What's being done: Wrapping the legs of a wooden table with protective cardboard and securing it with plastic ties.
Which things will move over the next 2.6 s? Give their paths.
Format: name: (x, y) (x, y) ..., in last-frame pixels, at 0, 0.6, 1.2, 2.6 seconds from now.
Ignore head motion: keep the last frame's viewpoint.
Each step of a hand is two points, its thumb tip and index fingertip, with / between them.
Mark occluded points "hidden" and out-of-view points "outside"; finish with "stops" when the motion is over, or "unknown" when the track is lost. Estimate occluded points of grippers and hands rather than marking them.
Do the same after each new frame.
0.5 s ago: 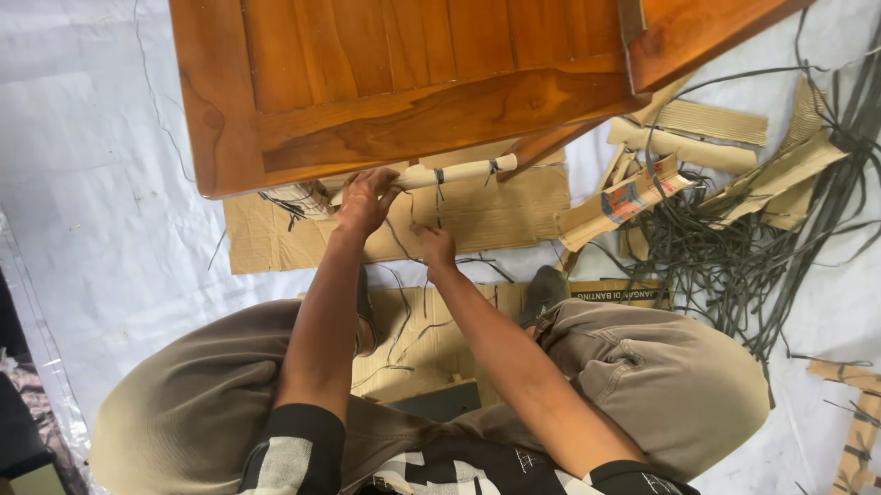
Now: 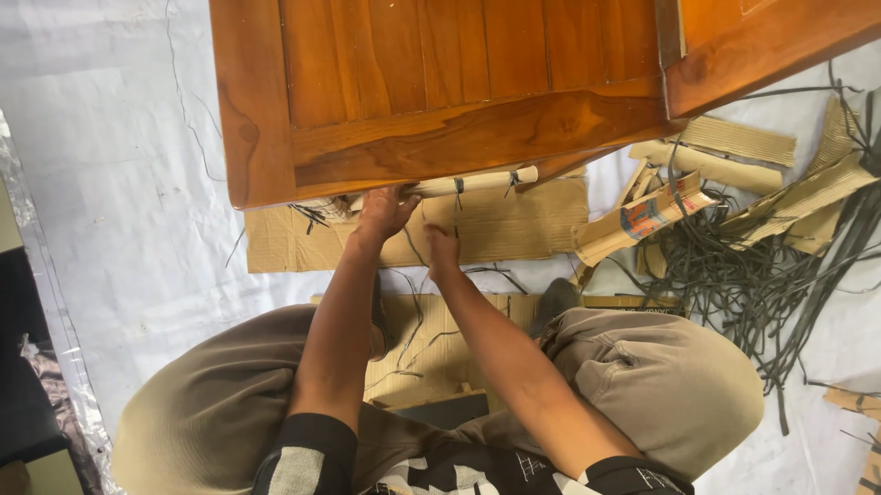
left hand: (417, 201)/(406, 191) (413, 187)/(408, 194) stops
right hand: (422, 223)/(427, 228) (420, 210)/(422, 211) (415, 211)/(413, 208) (446, 167)/(433, 181)

